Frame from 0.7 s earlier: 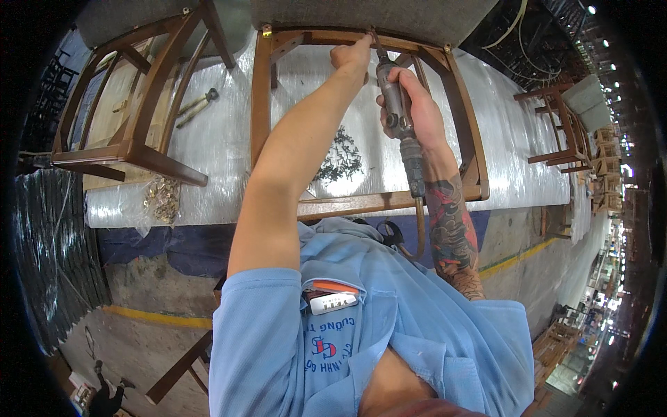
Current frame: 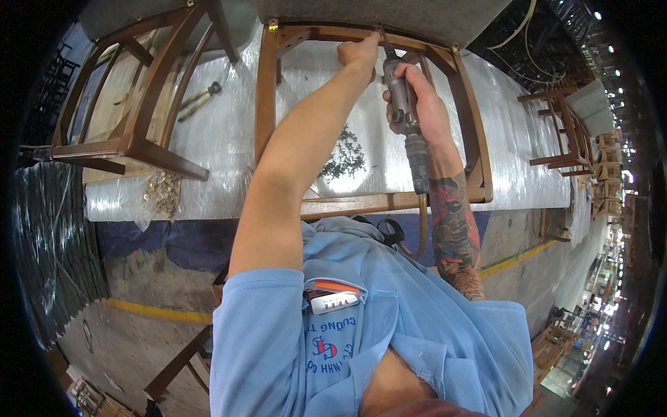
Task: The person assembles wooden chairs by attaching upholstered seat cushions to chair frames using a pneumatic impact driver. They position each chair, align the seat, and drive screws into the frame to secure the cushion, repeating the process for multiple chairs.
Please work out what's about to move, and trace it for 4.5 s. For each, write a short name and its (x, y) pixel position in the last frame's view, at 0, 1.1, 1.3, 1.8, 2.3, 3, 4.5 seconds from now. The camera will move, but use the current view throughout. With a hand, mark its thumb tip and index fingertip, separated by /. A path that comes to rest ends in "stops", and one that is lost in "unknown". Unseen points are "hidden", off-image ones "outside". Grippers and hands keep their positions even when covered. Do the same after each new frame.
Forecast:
grey pneumatic impact driver: (404, 113) (405, 110) (404, 110) (403, 110) (404, 109) (367, 141) (400, 158)
left hand: (374, 35)/(365, 45) (380, 35)/(367, 46) (376, 34)/(368, 46) (383, 37)/(370, 50) (384, 38)/(369, 51) (332, 62)/(331, 56) (388, 3)/(389, 10)
right hand: (412, 69)/(396, 75) (410, 67)/(395, 74) (410, 67)/(392, 72) (409, 67)/(392, 72) (408, 66)/(394, 74) (377, 88)/(359, 84) (409, 124)/(388, 122)

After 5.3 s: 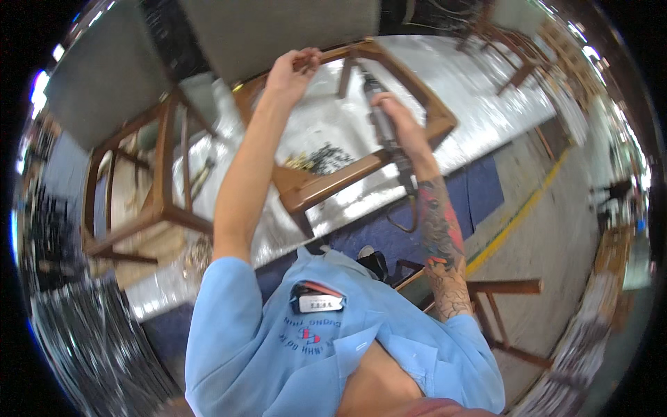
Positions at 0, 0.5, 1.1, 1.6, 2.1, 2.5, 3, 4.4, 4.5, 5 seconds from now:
grey pneumatic impact driver: (387, 130) (343, 142) (350, 137) (319, 144) (292, 143) (288, 141) stops
handful of small dark screws: (301, 66) (227, 123) (218, 124) hidden hidden hidden hidden hidden hidden hidden
left hand: (299, 53)/(308, 50) (221, 106)/(231, 91) (217, 110)/(223, 84) (232, 80)/(235, 93) (244, 81)/(243, 91) stops
right hand: (386, 102)/(371, 108) (338, 111)/(324, 120) (351, 108)/(335, 115) (306, 109)/(293, 119) (269, 107)/(261, 120) (268, 107)/(263, 121) (263, 105)/(259, 120) stops

